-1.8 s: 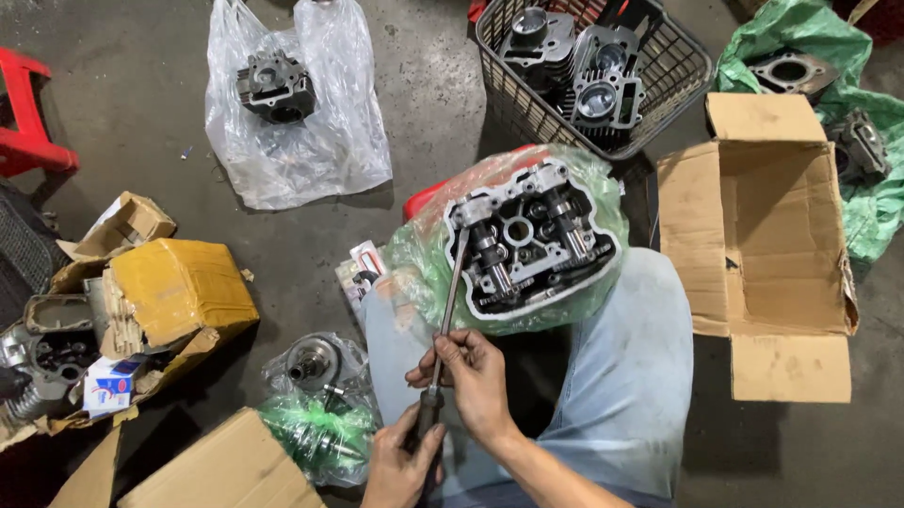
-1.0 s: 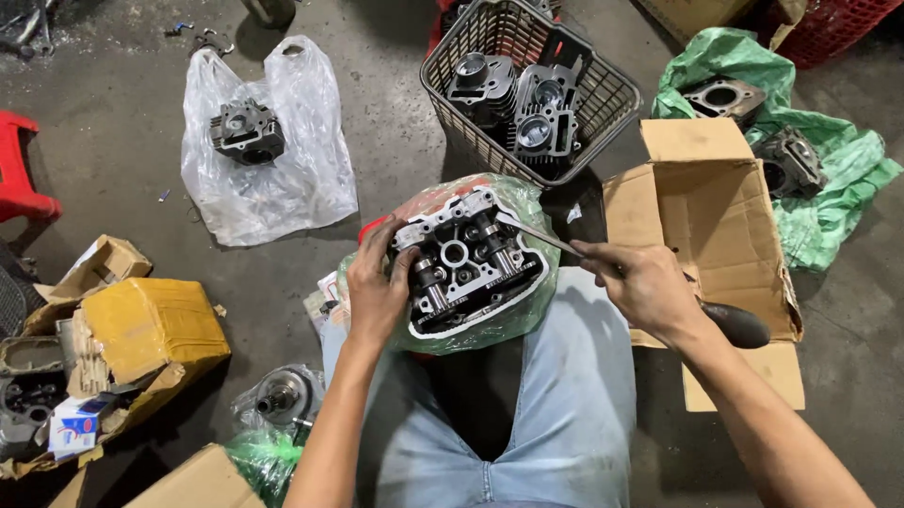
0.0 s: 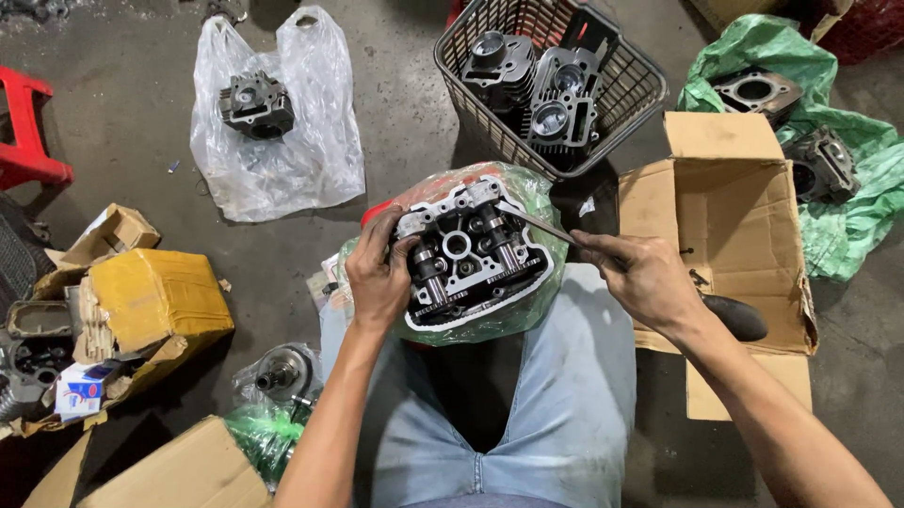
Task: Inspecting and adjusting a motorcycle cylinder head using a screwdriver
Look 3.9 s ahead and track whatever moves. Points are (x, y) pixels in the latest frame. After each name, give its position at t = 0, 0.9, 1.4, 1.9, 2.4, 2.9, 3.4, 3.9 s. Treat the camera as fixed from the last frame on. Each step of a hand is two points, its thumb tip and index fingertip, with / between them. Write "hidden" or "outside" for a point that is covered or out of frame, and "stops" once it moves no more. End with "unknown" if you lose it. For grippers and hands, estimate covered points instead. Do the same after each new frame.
long screwdriver with black handle: (630, 268) (693, 302) hidden hidden hidden hidden hidden hidden
silver camshaft holder bracket: (448, 206) (436, 206) (444, 268) (489, 308) (526, 363) (641, 463) (733, 289) (705, 302)
left hand: (418, 234)/(406, 212) (403, 251)/(388, 218) (384, 316)/(406, 288) (428, 356)/(429, 325) (477, 401)/(481, 374) (630, 479)/(633, 439) (381, 288)/(371, 256) (362, 243)/(409, 254)
right hand: (591, 255)/(575, 241) (677, 321)/(682, 295) unknown

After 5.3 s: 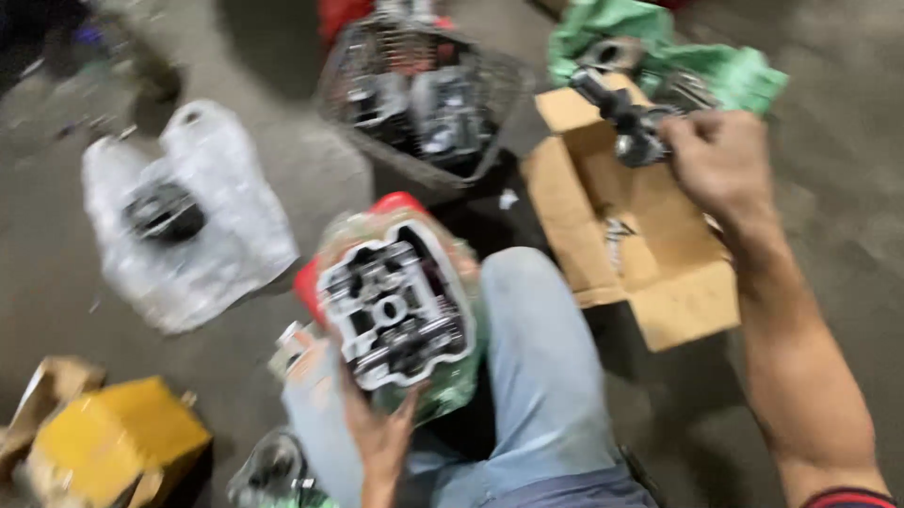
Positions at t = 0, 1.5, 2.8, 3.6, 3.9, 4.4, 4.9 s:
silver twin-cam cylinder head: (394, 308) (391, 332) (382, 324) (403, 318) stops
steel camshaft with gear: (621, 116) (602, 204) (602, 204) (602, 204) (602, 204) (602, 204) hidden
left hand: (424, 388)/(343, 353) (421, 397)/(343, 365) (328, 369)/(309, 348) (330, 488)/(278, 492) outside/(348, 498) (350, 386)/(329, 368) (339, 360)/(321, 343)
right hand: (667, 130)/(672, 160) (385, 301)/(385, 289) (380, 288)/(393, 279) (568, 308)/(585, 270) (627, 452)/(633, 417) (421, 298)/(411, 288) (412, 277)/(404, 268)

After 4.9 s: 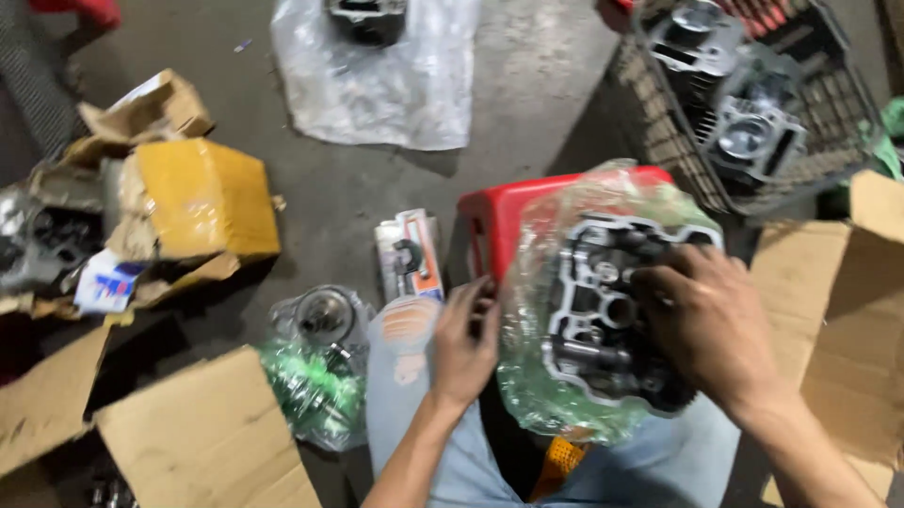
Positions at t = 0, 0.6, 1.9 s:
left hand: (496, 311)/(490, 281) (492, 311)/(483, 277) (451, 359)/(438, 326)
right hand: (643, 297)/(638, 280) (673, 299)/(671, 293) (745, 227)/(742, 242)

